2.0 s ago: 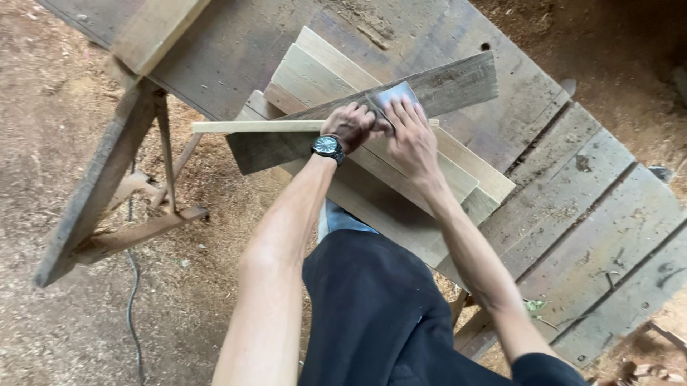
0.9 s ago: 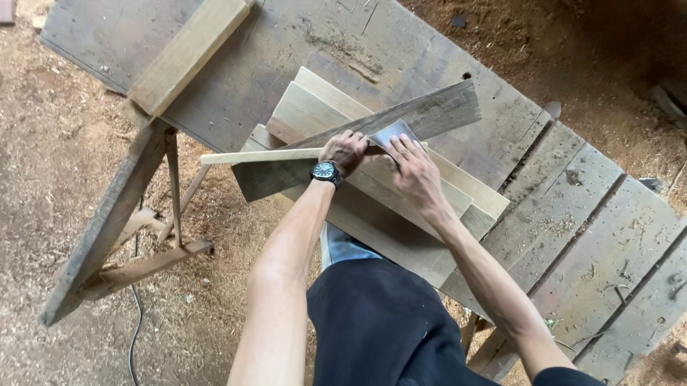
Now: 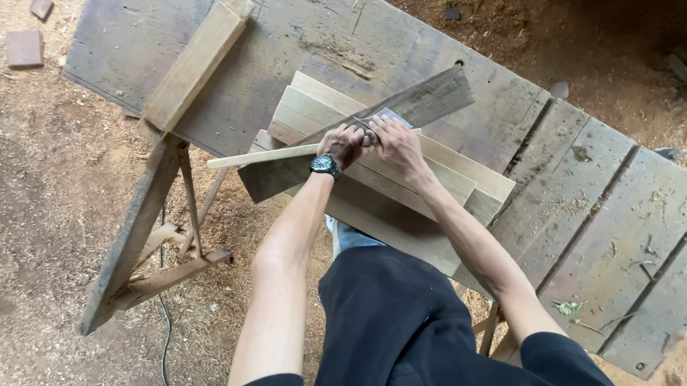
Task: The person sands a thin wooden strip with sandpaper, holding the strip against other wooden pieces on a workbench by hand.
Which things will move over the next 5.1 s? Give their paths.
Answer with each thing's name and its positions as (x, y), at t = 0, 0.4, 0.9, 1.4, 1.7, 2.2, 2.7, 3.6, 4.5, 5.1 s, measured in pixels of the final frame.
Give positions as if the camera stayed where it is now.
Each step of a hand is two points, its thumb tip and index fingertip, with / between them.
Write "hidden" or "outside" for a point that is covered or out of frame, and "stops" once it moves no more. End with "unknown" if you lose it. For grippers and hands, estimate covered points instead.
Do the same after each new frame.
thin pale wooden strip: (313, 149) (313, 146) (313, 152) (313, 152) (312, 153) (312, 150) (311, 149) (319, 141) (326, 146) (327, 144)
left hand: (372, 146)/(361, 138) (366, 144)/(358, 138) (363, 148)/(357, 138) (362, 150)/(351, 139) (360, 147)/(353, 139) (363, 146)/(352, 139) (364, 146)/(353, 134) (376, 143)/(365, 134) (384, 137)/(372, 130) (378, 138)/(369, 132)
right hand: (379, 139)/(374, 121) (372, 135)/(370, 119) (370, 140)/(368, 123) (379, 154)/(375, 136) (364, 140)/(363, 126) (379, 154)/(374, 133) (381, 152)/(377, 133) (394, 138)/(391, 125) (383, 137)/(380, 120) (383, 145)/(382, 129)

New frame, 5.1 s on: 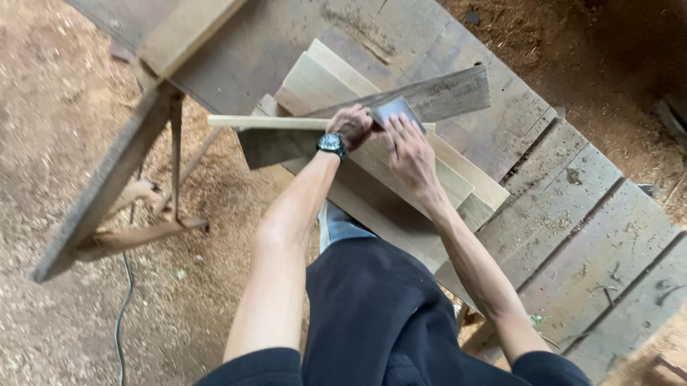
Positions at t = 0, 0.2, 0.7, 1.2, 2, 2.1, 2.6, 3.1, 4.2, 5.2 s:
piece of sandpaper: (396, 115) (398, 118) (399, 121) (401, 123) (399, 120) (399, 115) (405, 114) (403, 122) (418, 144) (435, 129)
right hand: (387, 140)/(387, 124) (387, 129)/(390, 114) (385, 136)/(388, 122) (392, 140)/(395, 125) (389, 137)/(392, 123) (385, 124)/(389, 111) (394, 128)/(396, 116) (392, 137)/(393, 122) (422, 161)/(411, 152) (433, 144)/(435, 120)

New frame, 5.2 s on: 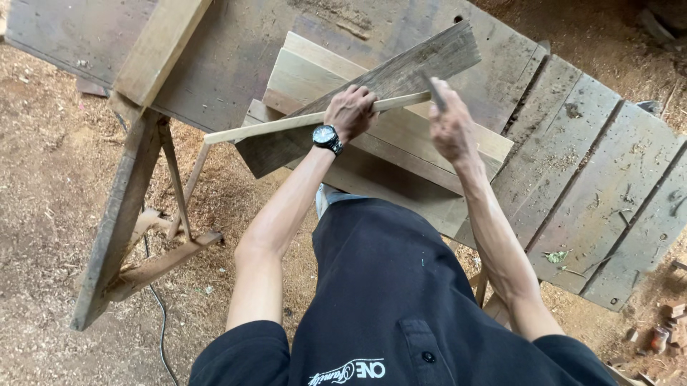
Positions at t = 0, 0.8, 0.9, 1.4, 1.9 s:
piece of sandpaper: (435, 92) (415, 82) (414, 88) (412, 86) (409, 78)
left hand: (376, 107)/(372, 102) (393, 113)/(381, 104) (395, 111)/(382, 102) (395, 110)/(384, 98) (392, 104)/(384, 97)
right hand: (436, 108)/(432, 82) (403, 107)/(402, 82) (407, 113)/(404, 89) (407, 113)/(406, 90) (403, 97)/(404, 74)

